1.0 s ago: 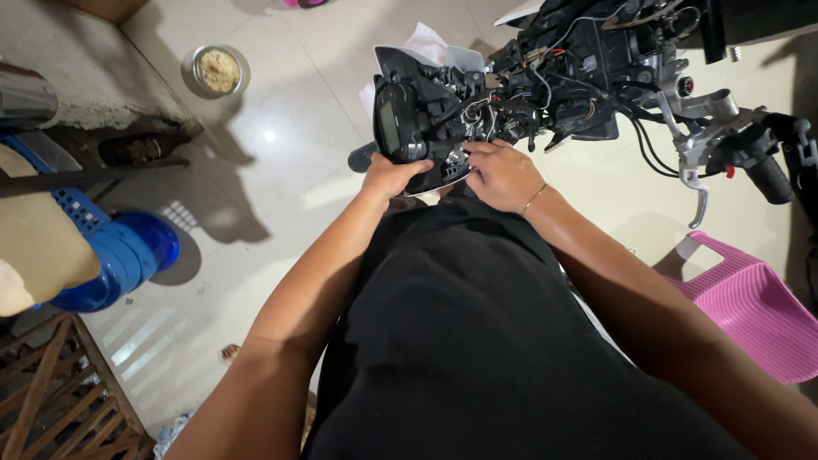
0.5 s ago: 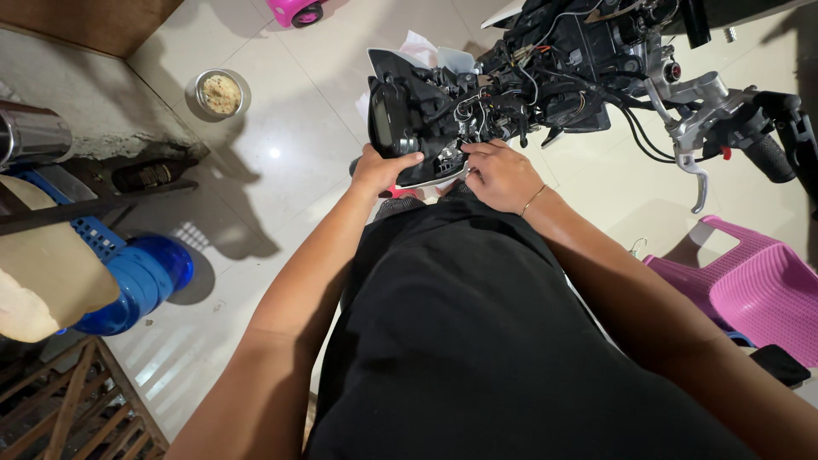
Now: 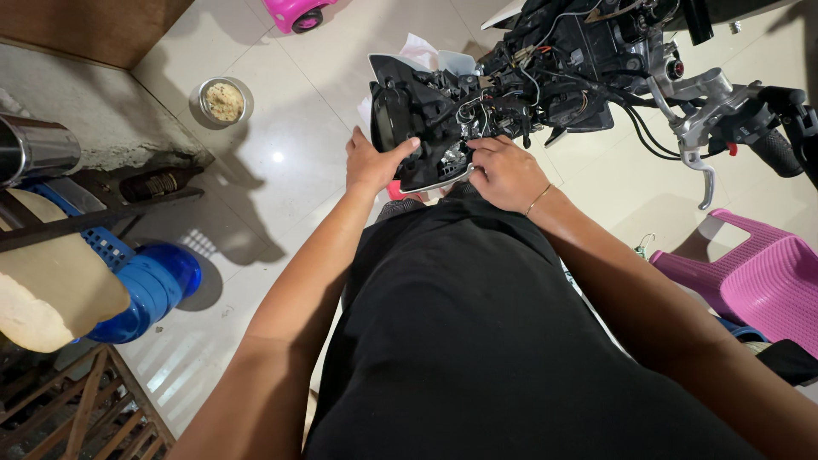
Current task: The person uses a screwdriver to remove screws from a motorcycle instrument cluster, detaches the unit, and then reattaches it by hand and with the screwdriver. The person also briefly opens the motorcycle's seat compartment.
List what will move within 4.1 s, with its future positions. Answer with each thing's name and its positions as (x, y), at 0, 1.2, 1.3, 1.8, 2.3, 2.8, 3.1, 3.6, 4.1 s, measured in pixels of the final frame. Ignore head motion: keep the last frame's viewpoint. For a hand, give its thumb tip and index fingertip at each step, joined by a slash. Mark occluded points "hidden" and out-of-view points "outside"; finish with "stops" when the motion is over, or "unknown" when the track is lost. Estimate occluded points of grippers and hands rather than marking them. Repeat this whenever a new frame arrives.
black instrument cluster and headlight cowl unit: (417, 123) (602, 127) stops
silver locking pliers: hidden (607, 44) (607, 44) (607, 44) (607, 44) (607, 44) (610, 53) (656, 41) (711, 76)
left hand: (416, 144)/(350, 130) outside outside outside outside outside outside outside outside
right hand: (475, 172)/(479, 170) outside outside (771, 22)/outside (770, 27)/(784, 1) (768, 16)/(757, 10) (757, 15)/outside (773, 23)/(769, 23) outside

